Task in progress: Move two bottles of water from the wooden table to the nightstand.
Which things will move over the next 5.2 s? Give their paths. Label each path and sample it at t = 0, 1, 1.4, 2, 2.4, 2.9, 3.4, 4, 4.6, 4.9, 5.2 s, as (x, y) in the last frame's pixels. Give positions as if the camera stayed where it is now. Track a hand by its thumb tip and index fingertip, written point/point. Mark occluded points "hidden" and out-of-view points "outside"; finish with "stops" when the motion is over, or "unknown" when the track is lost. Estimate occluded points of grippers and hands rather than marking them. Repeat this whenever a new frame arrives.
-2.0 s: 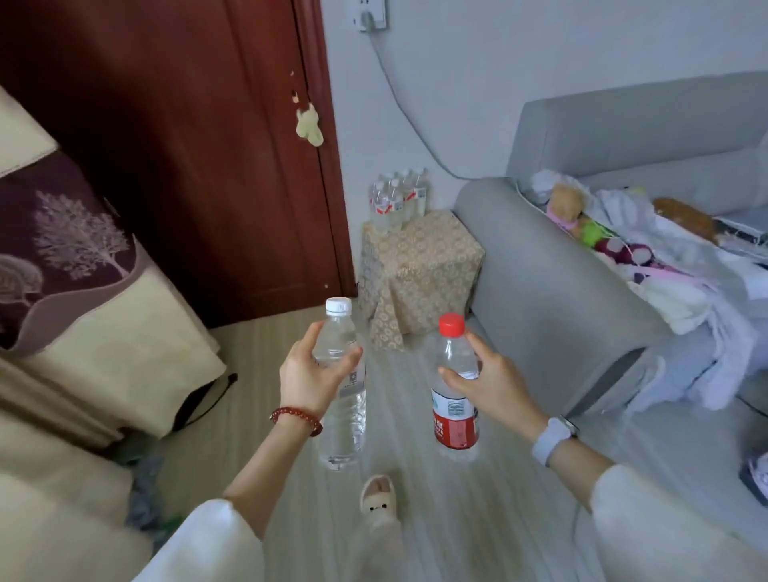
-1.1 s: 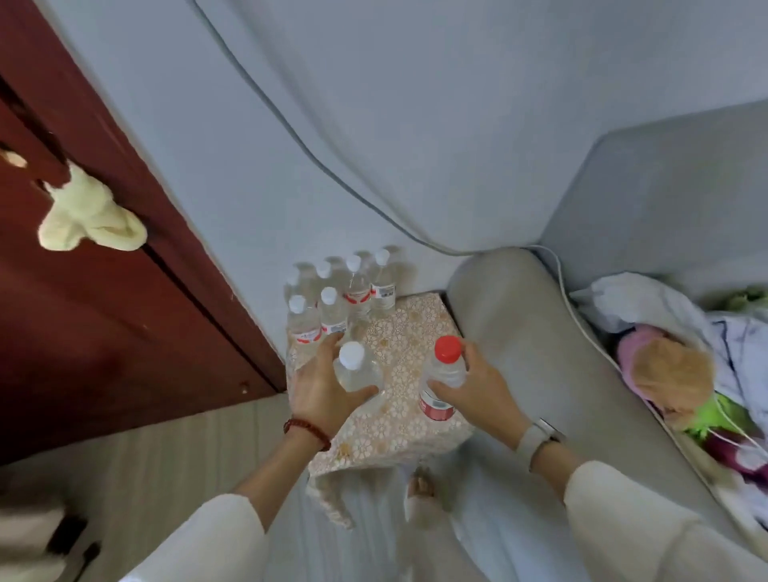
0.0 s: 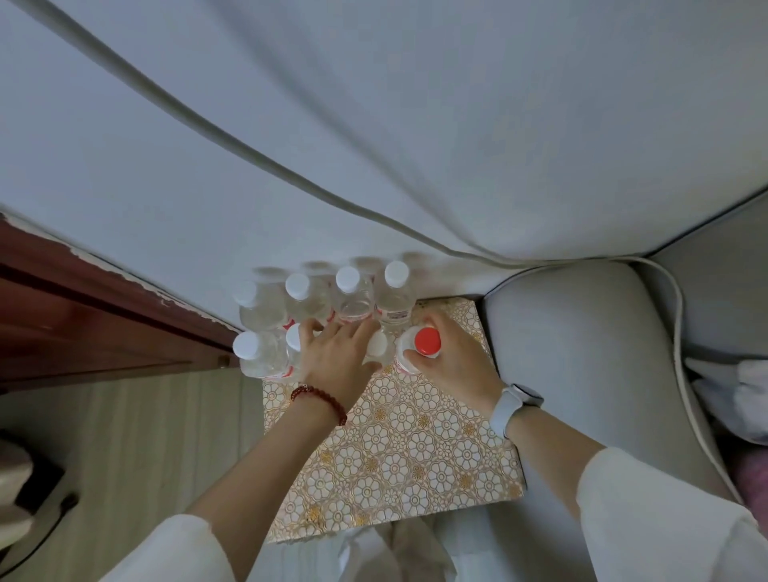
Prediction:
clear water bottle with white cap: (377, 346) (363, 335) stops
water bottle with red cap: (418, 348) (404, 334) stops
left hand: (374, 371)/(371, 333) (352, 347)/(334, 301) outside/(93, 555) unknown
right hand: (401, 348)/(415, 319) (398, 344)/(417, 297) (191, 539)/(186, 509) unknown

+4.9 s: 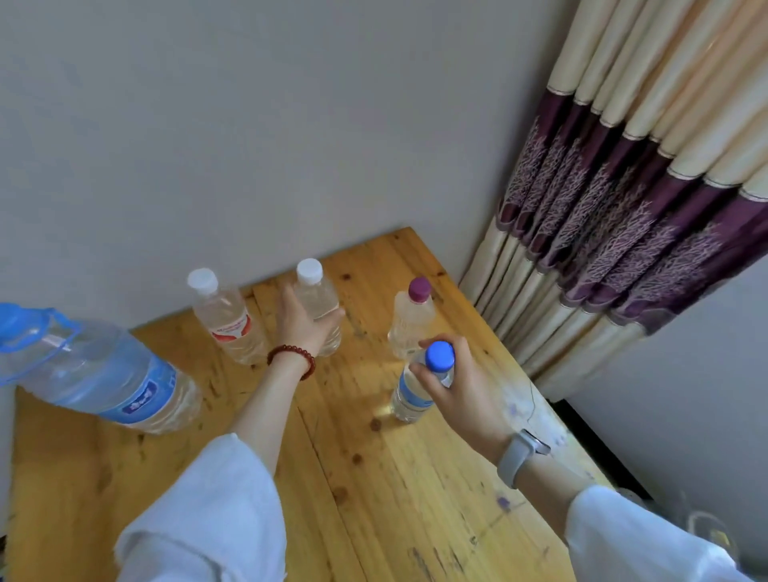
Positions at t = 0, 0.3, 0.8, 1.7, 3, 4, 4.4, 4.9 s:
clear water bottle with white cap: (317, 307) (324, 323) (418, 466) hidden hidden hidden hidden hidden
small water bottle with blue cap: (421, 382) (421, 379) (528, 475) hidden hidden hidden hidden hidden
left hand: (346, 310)/(299, 279) (351, 327)/(311, 290) (465, 468)/(416, 400) unknown
right hand: (410, 364)/(423, 345) (400, 386)/(419, 346) (547, 467)/(563, 447) unknown

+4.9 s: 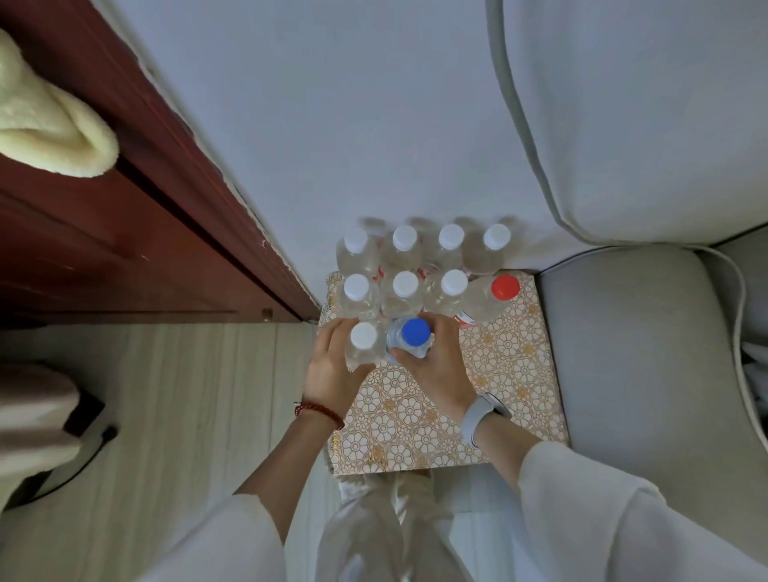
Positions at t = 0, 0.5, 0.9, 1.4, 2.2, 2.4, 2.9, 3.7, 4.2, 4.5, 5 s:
left hand: (373, 367)/(357, 324) (323, 371)/(294, 331) unknown
right hand: (390, 352)/(415, 318) (424, 355)/(424, 323) unknown

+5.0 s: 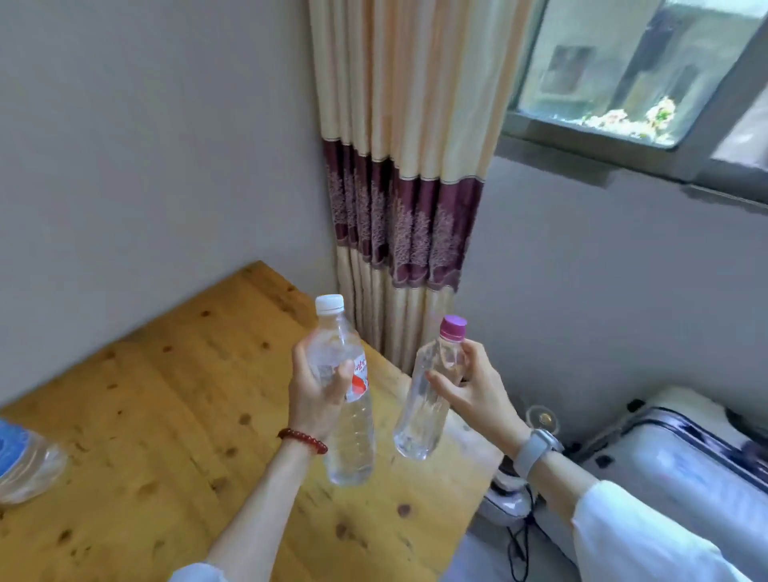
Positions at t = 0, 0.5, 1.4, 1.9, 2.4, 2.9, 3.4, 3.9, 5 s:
white-capped water bottle with red label: (341, 390) outside hidden hidden hidden hidden hidden hidden hidden
clear bottle with purple cap: (431, 389) outside hidden hidden hidden hidden hidden hidden hidden
left hand: (346, 361)/(323, 331) outside unknown
right hand: (421, 373)/(439, 342) outside unknown

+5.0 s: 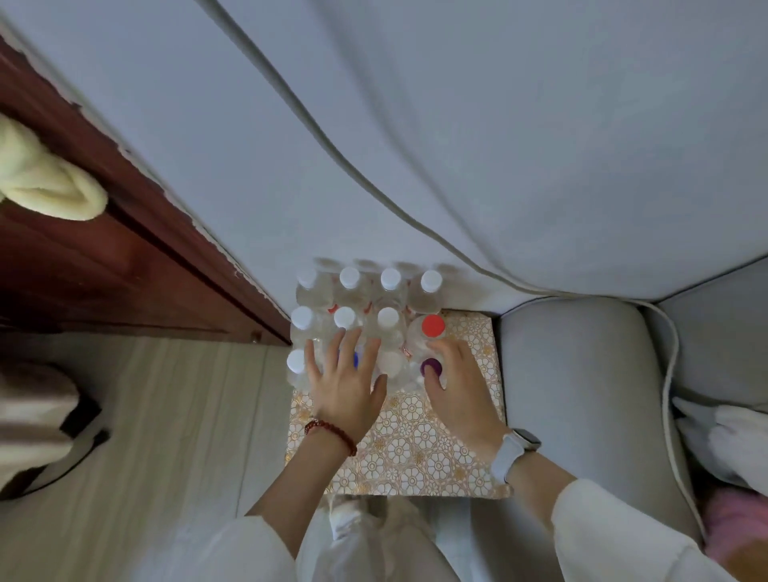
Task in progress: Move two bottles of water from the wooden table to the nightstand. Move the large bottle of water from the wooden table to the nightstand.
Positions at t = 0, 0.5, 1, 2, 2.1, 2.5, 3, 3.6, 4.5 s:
left hand: (380, 380)/(373, 346) outside unknown
right hand: (426, 364)/(426, 343) outside unknown

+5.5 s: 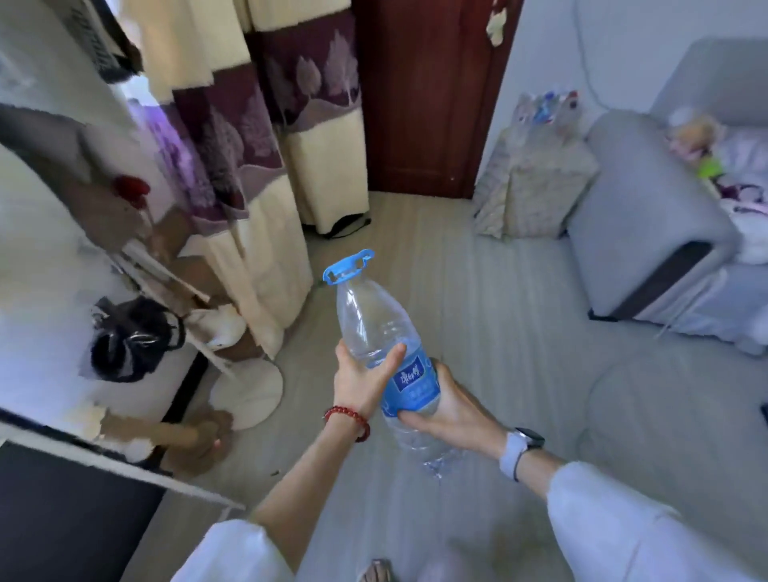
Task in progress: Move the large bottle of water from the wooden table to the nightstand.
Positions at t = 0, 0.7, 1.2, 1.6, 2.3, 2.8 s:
large water bottle with blue handle: (392, 364) (549, 138) (580, 82) (623, 65) (619, 81) (605, 84)
left hand: (403, 350)/(363, 341) (567, 119)/(540, 129) (590, 73)/(576, 72) (630, 69)/(617, 61) (616, 94)/(609, 85) (592, 99)/(581, 95)
right hand: (393, 419)/(412, 370) (544, 156)/(559, 144) (570, 96)/(585, 94) (641, 68)/(635, 71) (623, 68)/(626, 68) (603, 81)/(606, 80)

